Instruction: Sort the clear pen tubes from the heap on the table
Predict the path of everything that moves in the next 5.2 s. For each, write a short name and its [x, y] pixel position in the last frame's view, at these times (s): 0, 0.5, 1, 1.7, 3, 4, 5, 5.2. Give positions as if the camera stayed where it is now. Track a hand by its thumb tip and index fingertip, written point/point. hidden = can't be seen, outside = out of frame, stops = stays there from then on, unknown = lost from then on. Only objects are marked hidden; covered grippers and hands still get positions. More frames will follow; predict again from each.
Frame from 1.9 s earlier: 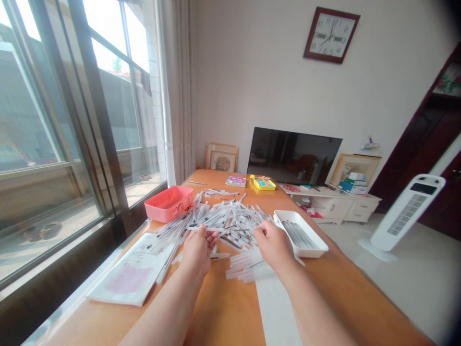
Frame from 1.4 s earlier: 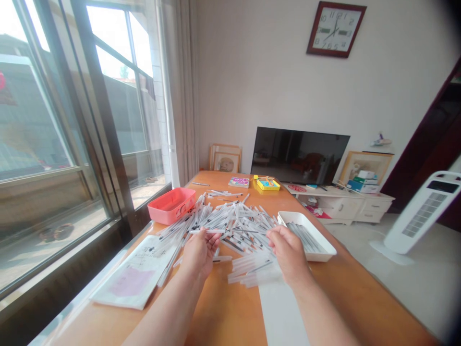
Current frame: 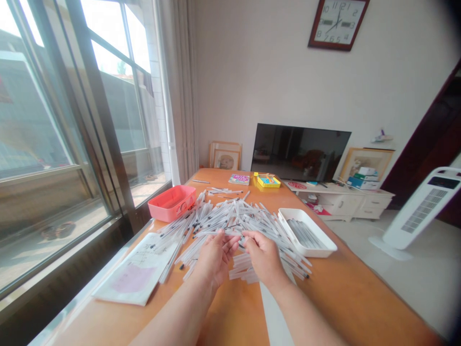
clear pen tube: [227, 235] [214, 230] [210, 230] [210, 230] [229, 234] [233, 235] stops
left hand: [226, 231]/[223, 235] [216, 227]/[214, 230] [213, 225]/[211, 229] [213, 226]/[210, 229] [229, 230]/[226, 236] [233, 230]/[229, 236] stops
right hand: [248, 237]/[242, 235] [248, 240]/[244, 240] [241, 243]/[242, 244] [243, 238]/[243, 237] [247, 238]/[247, 239] [249, 234]/[249, 243] [253, 231]/[251, 247] [250, 234]/[251, 247]

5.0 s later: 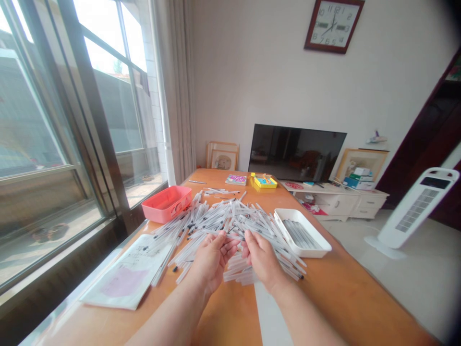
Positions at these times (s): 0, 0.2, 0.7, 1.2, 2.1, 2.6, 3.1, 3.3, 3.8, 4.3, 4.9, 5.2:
clear pen tube: [229, 237] [229, 238] [228, 237] [229, 236] [232, 237] [228, 237] [206, 230] [206, 229] [200, 225] [193, 225] stops
left hand: [227, 233]/[224, 237] [227, 234]/[224, 238] [227, 234]/[226, 236] [227, 232]/[226, 236] [230, 234]/[229, 233] [231, 233]/[229, 234] [217, 228]/[213, 225] [217, 229]/[214, 224] [212, 221]/[209, 220] [199, 218]/[202, 222] stops
right hand: [247, 232]/[245, 248] [244, 235]/[244, 248] [244, 236]/[245, 249] [245, 235]/[248, 250] [247, 233]/[248, 249] [238, 237]/[236, 254] [251, 235]/[252, 246] [248, 241]/[247, 244] [245, 243]/[241, 243] [245, 237]/[241, 237] [242, 238]/[238, 238] [240, 235]/[238, 238]

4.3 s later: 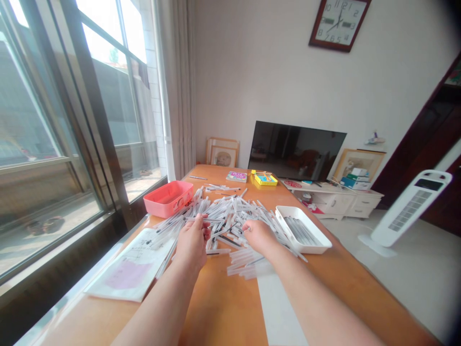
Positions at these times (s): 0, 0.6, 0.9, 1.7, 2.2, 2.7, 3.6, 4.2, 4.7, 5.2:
clear pen tube: [198, 219] [198, 219] [198, 220] [200, 220] [205, 220] [220, 223] [236, 229] stops
left hand: [204, 213]/[207, 216] [204, 212]/[206, 217] [204, 213]/[206, 218] [206, 213]/[208, 218] [211, 214]/[212, 219] [220, 217]/[220, 220] [229, 223]/[230, 226] stops
right hand: [248, 233]/[243, 233] [245, 233]/[240, 234] [243, 231]/[240, 233] [232, 233]/[233, 229] [246, 222]/[246, 226] [247, 226]/[249, 230] [248, 229]/[246, 233] stops

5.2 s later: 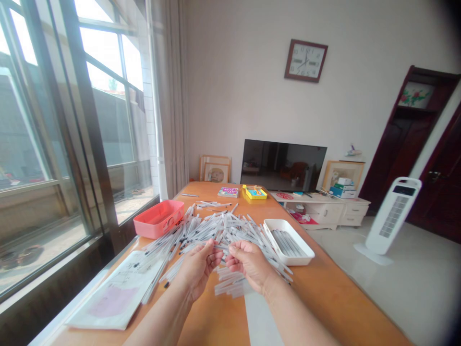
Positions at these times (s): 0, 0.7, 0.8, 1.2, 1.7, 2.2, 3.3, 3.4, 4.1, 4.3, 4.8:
clear pen tube: [221, 247] [224, 245] [224, 245] [224, 248] [266, 223] hidden hidden hidden hidden hidden hidden
clear pen tube: hidden hidden hidden hidden hidden hidden hidden hidden [213, 258] [213, 253] [206, 245]
left hand: [215, 242]/[217, 244] [217, 241]/[220, 243] [217, 241]/[220, 242] [216, 238]/[216, 237] [215, 239]/[209, 232] [214, 239]/[209, 237] [203, 235]/[199, 236] [200, 235]/[197, 236] [201, 236]/[198, 238] [200, 236]/[198, 237] [207, 237]/[207, 244]
right hand: [230, 246]/[231, 250] [233, 247]/[232, 252] [234, 246]/[233, 251] [234, 253]/[234, 255] [277, 234]/[274, 236] [289, 245]/[287, 245] [235, 259]/[233, 260] [230, 261]/[228, 263] [224, 263]/[223, 264] [222, 256]/[221, 258] [217, 243]/[215, 242]

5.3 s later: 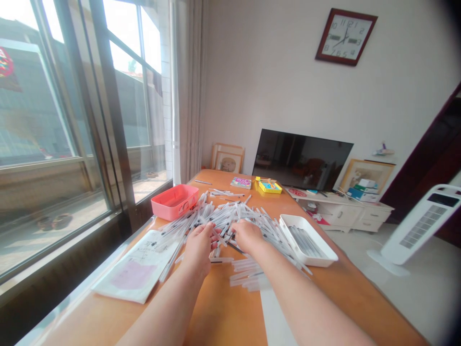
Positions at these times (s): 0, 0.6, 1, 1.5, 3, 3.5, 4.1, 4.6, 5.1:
clear pen tube: [215, 231] [213, 230] [217, 232] [232, 240] [251, 253] [246, 245] [231, 234] [225, 234] [222, 233]
thin pen refill: hidden hidden [254, 212] [276, 224] [267, 236] hidden hidden hidden hidden
left hand: [216, 222]/[216, 227] [215, 221]/[215, 226] [220, 223]/[220, 226] [238, 236]/[241, 235] [255, 257]/[258, 258] [251, 250]/[252, 250] [235, 239]/[237, 236] [227, 235]/[228, 231] [226, 235]/[229, 232]
right hand: [238, 236]/[233, 234] [235, 231]/[231, 231] [252, 218]/[255, 210] [269, 230]/[266, 231] [268, 232]/[266, 232] [270, 235]/[267, 234] [259, 246]/[254, 244] [245, 237]/[241, 238] [236, 237]/[235, 238]

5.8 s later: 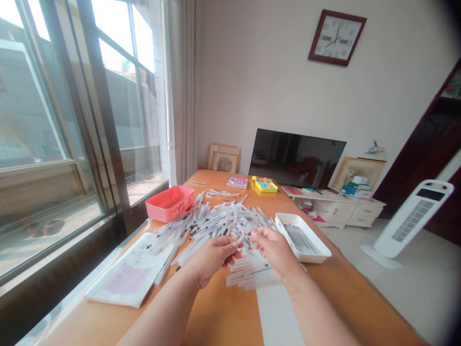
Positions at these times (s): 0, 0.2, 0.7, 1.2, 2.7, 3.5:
left hand: [243, 244]/[242, 253] [243, 244]/[242, 254] [246, 246]/[244, 257] [246, 247]/[246, 256] [251, 251]/[247, 260] [247, 246]/[244, 257]
right hand: [253, 233]/[250, 236] [252, 233]/[248, 236] [252, 236]/[250, 241] [253, 237]/[249, 242] [249, 236]/[256, 250] [249, 233]/[245, 242]

